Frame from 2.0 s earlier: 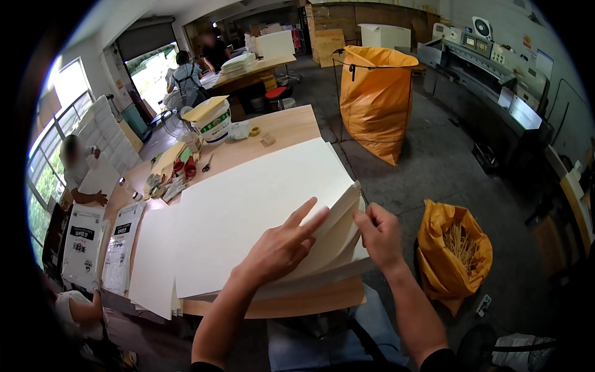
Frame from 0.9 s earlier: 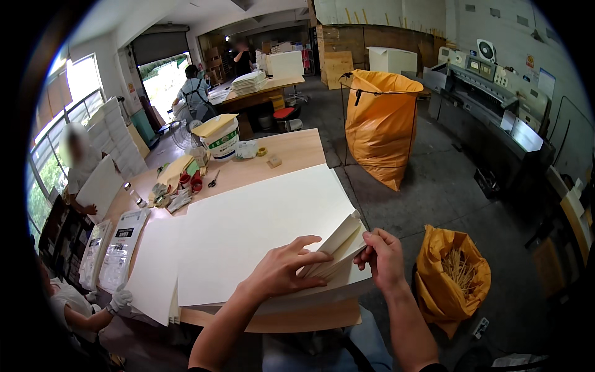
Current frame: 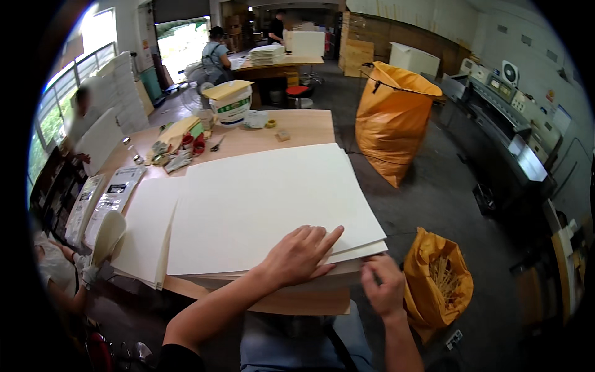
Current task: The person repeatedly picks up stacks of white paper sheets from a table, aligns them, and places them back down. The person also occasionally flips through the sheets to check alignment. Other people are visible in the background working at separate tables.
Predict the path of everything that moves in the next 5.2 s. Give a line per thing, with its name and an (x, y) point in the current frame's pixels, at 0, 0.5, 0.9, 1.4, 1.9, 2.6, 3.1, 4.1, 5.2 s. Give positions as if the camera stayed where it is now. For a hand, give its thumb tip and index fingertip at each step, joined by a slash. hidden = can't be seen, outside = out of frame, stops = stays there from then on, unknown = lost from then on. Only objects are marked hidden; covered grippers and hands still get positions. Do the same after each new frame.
batch of white paper sheets: (271, 206) (274, 206) (272, 203) (279, 201) (279, 201) (275, 203) (273, 201) (271, 206) (259, 204)
left hand: (330, 264)/(339, 229) (324, 247)/(354, 233) (328, 269)/(342, 245) (321, 251)/(343, 240) (327, 265)/(342, 245) (325, 265)/(344, 242) (323, 253)/(353, 241) (333, 273)/(353, 252) (266, 258)/(268, 234)
right hand: (364, 269)/(369, 263) (369, 237)/(379, 251) (375, 227)/(380, 246) (372, 229)/(373, 249) (377, 226)/(378, 246) (378, 226)/(377, 245) (378, 232)/(374, 253) (334, 278)/(342, 260) (334, 276)/(354, 257)

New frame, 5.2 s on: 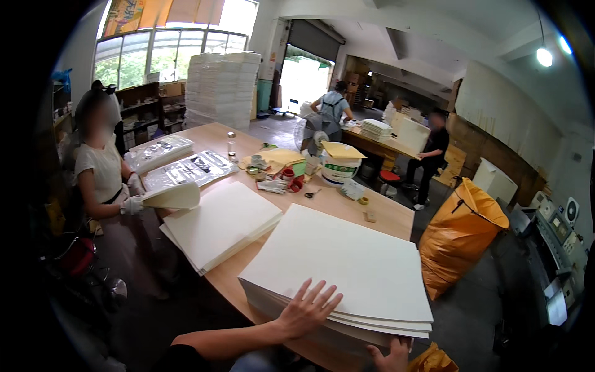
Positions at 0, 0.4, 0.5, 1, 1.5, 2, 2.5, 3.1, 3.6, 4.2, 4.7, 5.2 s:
batch of white paper sheets: (344, 268) (335, 264) (336, 266) (341, 286) (338, 287) (344, 287) (282, 245) (217, 200) (214, 225) (226, 224) stops
left hand: (327, 310)/(341, 294) (309, 301)/(308, 299) (310, 302)/(308, 303) (321, 355)/(323, 339) (245, 299)/(260, 304) (270, 319)/(275, 298) (225, 299)/(226, 278) (187, 245)/(188, 234) (192, 255)/(199, 253) (238, 269)/(246, 261) (329, 294)/(336, 285) (363, 322)/(373, 318)
right hand: (368, 347)/(388, 339) (365, 350)/(388, 336) (364, 352)/(387, 336) (364, 358)/(383, 343) (362, 361)/(379, 350) (372, 355)/(380, 357) (343, 288)/(347, 279) (254, 218)/(257, 217) (228, 300)/(229, 293) (427, 353)/(425, 343) (413, 343)/(409, 333) (411, 332)/(414, 347)

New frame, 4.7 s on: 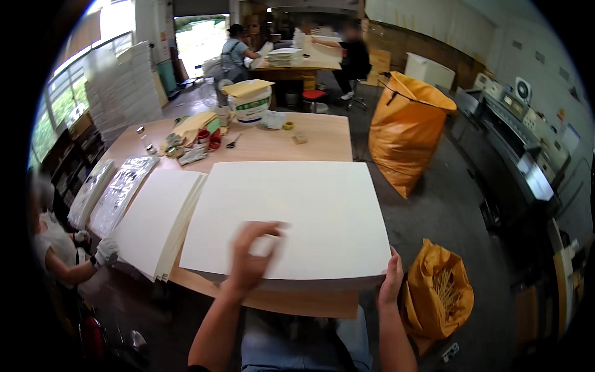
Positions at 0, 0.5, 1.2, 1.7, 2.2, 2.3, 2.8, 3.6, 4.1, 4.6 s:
left hand: (271, 240)/(274, 227) (326, 256)/(335, 248) (334, 270)/(340, 242) (337, 275)/(340, 253) (338, 275)/(345, 250) (337, 273)/(345, 249) (339, 272)/(345, 253) (335, 267)/(347, 241) (333, 254)/(357, 237) (342, 277)/(352, 250)
right hand: (398, 257)/(390, 247) (386, 249)/(400, 265) (398, 228)/(398, 249) (392, 226)/(393, 248) (391, 227)/(392, 248) (390, 227)/(392, 249) (389, 226)/(391, 247) (343, 285)/(349, 266) (384, 250)/(395, 263) (390, 234)/(393, 252)

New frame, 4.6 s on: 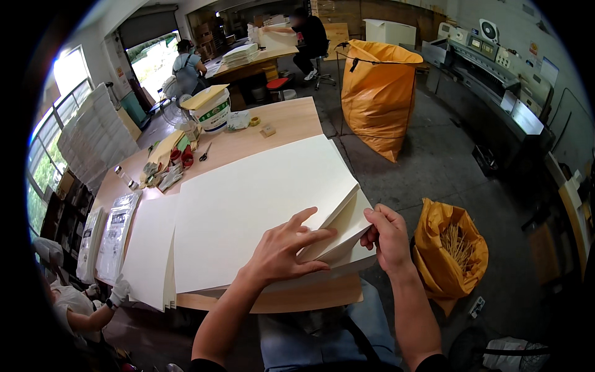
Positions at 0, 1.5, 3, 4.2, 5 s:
batch of white paper sheets: (260, 209) (260, 210) (273, 208) (258, 207) (259, 207)
left hand: (329, 267)/(332, 236) (314, 244)/(328, 229) (323, 263)/(339, 228) (331, 262)/(336, 234) (316, 253)/(333, 235)
right hand: (368, 209)/(376, 228) (364, 207)/(372, 226) (331, 275)/(332, 254) (366, 213)/(364, 225) (367, 209)/(370, 227)

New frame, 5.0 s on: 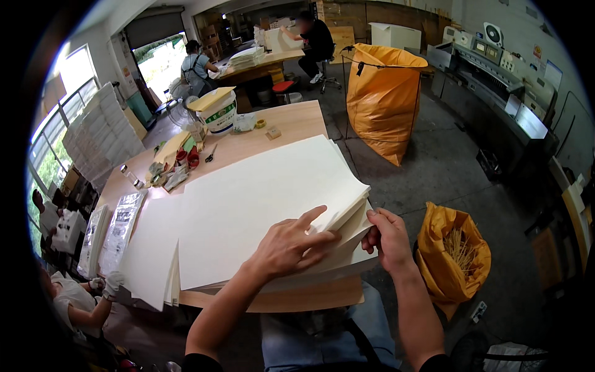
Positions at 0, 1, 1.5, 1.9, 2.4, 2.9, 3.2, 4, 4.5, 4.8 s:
batch of white paper sheets: (264, 206) (265, 206) (266, 206) (248, 214) (259, 217) (261, 206) (259, 208) (253, 203) (256, 206) (258, 206)
left hand: (319, 253)/(335, 236) (328, 258)/(338, 233) (334, 260)/(344, 237) (334, 259)/(345, 234) (367, 253)/(363, 207) (363, 249)/(357, 209) (352, 248)/(347, 209) (339, 243)/(362, 232) (339, 244)/(356, 233) (337, 243)/(354, 233)
right hand: (370, 210)/(372, 228) (369, 212)/(374, 230) (373, 215)/(378, 231) (379, 243)/(387, 249) (366, 260)/(362, 245) (365, 259)/(364, 238) (364, 257)/(366, 239) (383, 225)/(386, 227) (388, 214)/(387, 226) (379, 216)/(381, 231)

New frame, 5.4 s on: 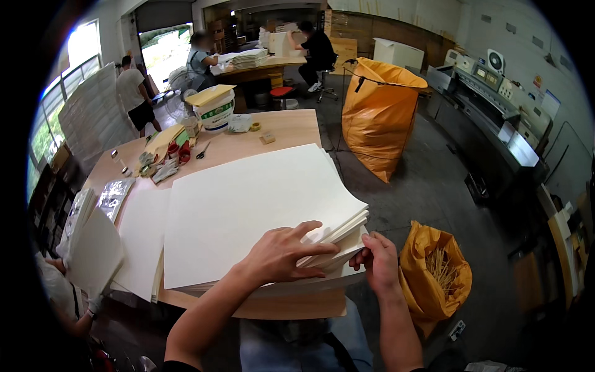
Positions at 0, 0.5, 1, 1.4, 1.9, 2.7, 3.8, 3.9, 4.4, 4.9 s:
batch of white paper sheets: (258, 212) (260, 211) (265, 211) (263, 211) (264, 210) (263, 210) (266, 212) (259, 213) (249, 216) (267, 228)
left hand: (322, 273)/(336, 251) (308, 259)/(330, 252) (317, 271)/(332, 250) (309, 260)/(327, 249) (313, 266)/(332, 247) (316, 271)/(330, 251) (317, 273)/(335, 245) (294, 270)/(306, 245) (214, 275)/(212, 273) (194, 304)/(199, 296)
right hand: (366, 235)/(367, 251) (353, 239)/(353, 255) (363, 233)/(363, 250) (359, 232)/(364, 250) (368, 234)/(366, 252) (368, 238)/(367, 253) (316, 290)/(318, 267) (310, 291)/(315, 265) (335, 285)/(353, 258) (320, 266)/(337, 249)

